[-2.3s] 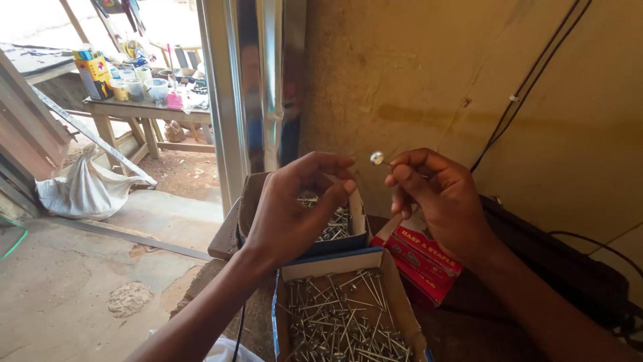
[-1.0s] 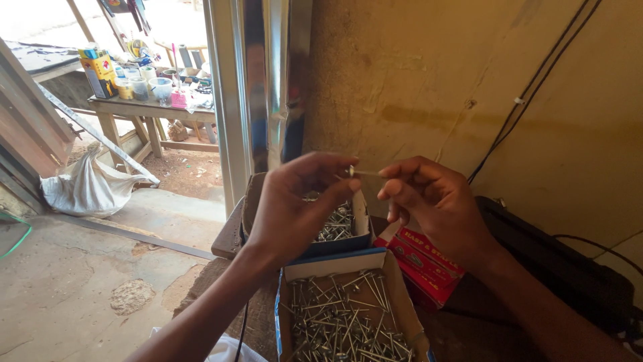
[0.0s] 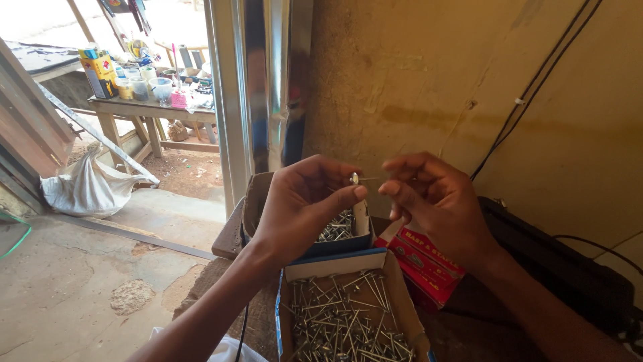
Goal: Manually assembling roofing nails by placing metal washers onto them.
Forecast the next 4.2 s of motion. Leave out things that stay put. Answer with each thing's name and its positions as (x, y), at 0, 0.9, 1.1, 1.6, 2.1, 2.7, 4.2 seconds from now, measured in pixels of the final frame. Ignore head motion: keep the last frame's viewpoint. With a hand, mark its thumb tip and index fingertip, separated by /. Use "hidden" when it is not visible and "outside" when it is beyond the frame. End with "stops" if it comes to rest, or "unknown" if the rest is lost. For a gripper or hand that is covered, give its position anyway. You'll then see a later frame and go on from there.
silver umbrella-head roofing nail: (366, 179) (364, 171) (343, 151) (297, 143) (330, 167) hidden hidden
left hand: (360, 194)/(357, 181) (352, 187)/(352, 171) (328, 158)/(335, 152) (296, 143)/(319, 161) (317, 162)/(313, 187) (389, 321)/(382, 312) (356, 197)/(354, 183)
right hand: (390, 190)/(387, 172) (405, 176)/(387, 180) (403, 175)/(385, 178) (402, 176)/(385, 179) (403, 178)/(385, 179) (399, 180)/(385, 184) (388, 198)/(382, 189)

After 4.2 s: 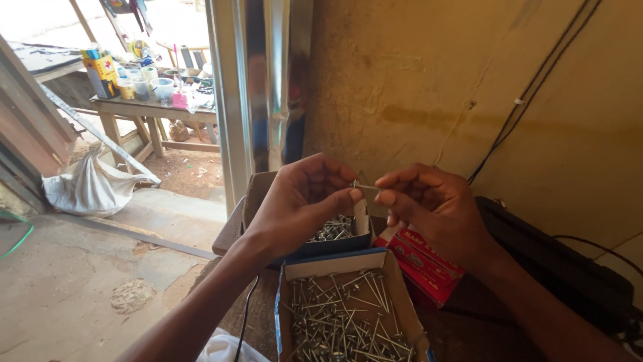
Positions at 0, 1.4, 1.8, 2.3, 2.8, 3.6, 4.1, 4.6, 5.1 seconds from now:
silver umbrella-head roofing nail: (368, 187) (365, 181) (365, 167) (376, 182) (343, 150) (381, 171) (351, 158) (358, 171) (371, 188)
left hand: (356, 198)/(353, 184) (351, 191)/(348, 174) (340, 173)/(347, 162) (359, 199)/(363, 173) (322, 161)/(326, 151) (354, 191)/(357, 167) (333, 170)/(341, 161) (340, 179)/(346, 169) (366, 204)/(367, 171)
right hand: (387, 200)/(382, 190) (391, 195)/(385, 190) (409, 174)/(402, 175) (403, 179)/(396, 191) (407, 171)/(386, 183) (403, 176)/(395, 174) (410, 170)/(389, 170) (402, 177)/(385, 176) (393, 188)/(387, 189)

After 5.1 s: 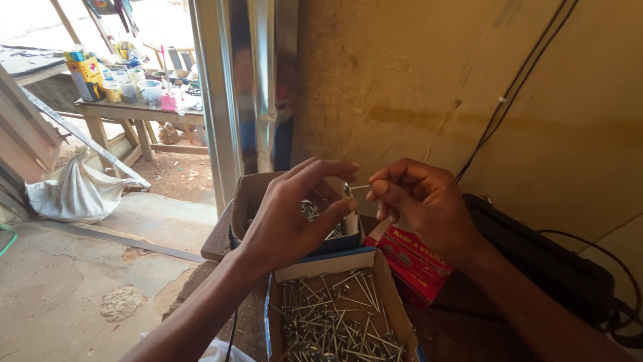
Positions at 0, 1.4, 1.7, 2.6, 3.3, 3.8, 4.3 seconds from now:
silver umbrella-head roofing nail: (359, 187) (358, 184) (371, 173) (323, 141) (324, 161) (329, 165) (329, 163)
left hand: (353, 204)/(353, 171) (343, 187)/(345, 184) (349, 189)/(351, 173) (301, 151)/(311, 149) (329, 173)/(324, 154) (334, 179)/(335, 154) (333, 179)/(332, 153)
right hand: (381, 187)/(375, 188) (377, 194)/(370, 185) (392, 173)/(381, 185) (398, 168)/(375, 180) (399, 166)/(373, 180) (397, 167)/(372, 183) (394, 170)/(370, 186)

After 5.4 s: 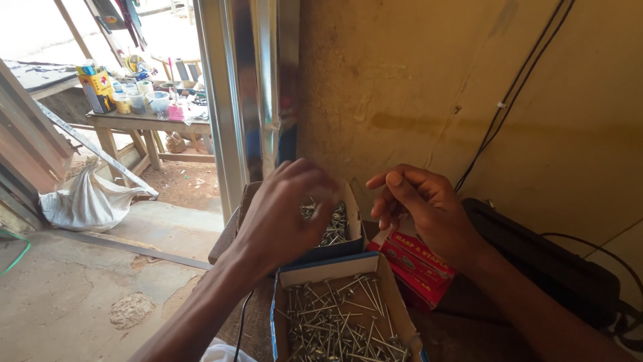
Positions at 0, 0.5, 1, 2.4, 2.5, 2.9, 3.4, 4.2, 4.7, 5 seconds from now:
silver umbrella-head roofing nail: hidden hidden hidden (352, 191) (354, 192) (356, 190) (359, 195) (379, 164) (369, 175) (364, 185)
left hand: (325, 202)/(335, 202) (363, 238)/(371, 233) outside/(409, 356) (341, 190)/(339, 185) (345, 190)/(340, 187) (344, 190)/(339, 189) (348, 203)/(344, 201) (332, 178)/(330, 166) (343, 193)/(344, 175) (345, 194)/(347, 184)
right hand: (394, 177)/(372, 191) (395, 179)/(373, 190) (394, 179)/(374, 192) (385, 192)/(370, 192) (375, 206)/(371, 191) (376, 204)/(371, 190) (378, 198)/(370, 190) (400, 172)/(388, 166) (385, 183)/(375, 173) (382, 189)/(371, 181)

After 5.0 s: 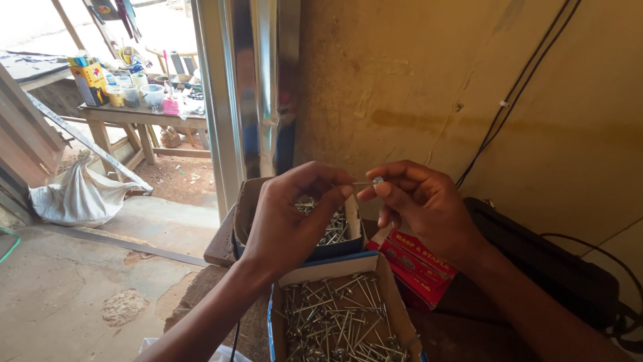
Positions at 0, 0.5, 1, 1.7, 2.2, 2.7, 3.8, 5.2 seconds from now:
silver umbrella-head roofing nail: (365, 183) (362, 191) (355, 193) (352, 206) (355, 192) (350, 194) (362, 197) (359, 192)
left hand: (346, 192)/(348, 181) (345, 192)/(349, 183) (347, 194)/(344, 191) (352, 209)/(350, 182) (354, 210)/(350, 194) (341, 199)/(337, 176) (358, 210)/(356, 198) (342, 196)/(346, 190)
right hand: (383, 187)/(371, 179) (372, 203)/(363, 194) (369, 208)/(359, 195) (369, 206)/(365, 203) (379, 191)/(375, 192) (364, 209)/(362, 207) (370, 206)/(363, 192) (367, 210)/(364, 195)

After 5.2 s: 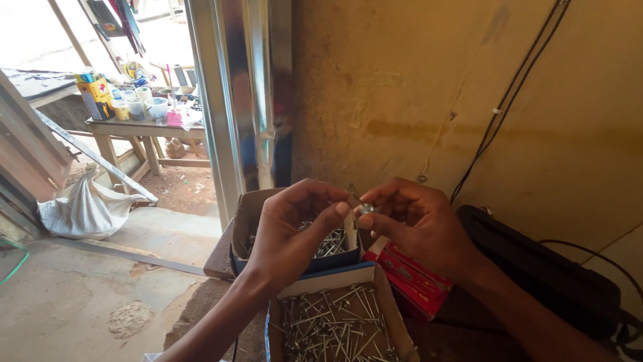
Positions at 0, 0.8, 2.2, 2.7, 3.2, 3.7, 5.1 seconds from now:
silver umbrella-head roofing nail: (360, 203) (358, 200) (305, 157) (358, 199) (361, 206) (320, 164) (355, 192)
left hand: (343, 208)/(347, 201) (339, 207)/(344, 202) (305, 181)/(312, 176) (346, 217)/(346, 220) (349, 225)/(342, 228) (315, 184)/(323, 189) (332, 200)/(338, 214)
right hand: (368, 221)/(365, 206) (370, 212)/(366, 196) (380, 204)/(367, 202) (373, 209)/(366, 187) (375, 209)/(370, 192) (379, 204)/(367, 186) (378, 202)/(371, 183)

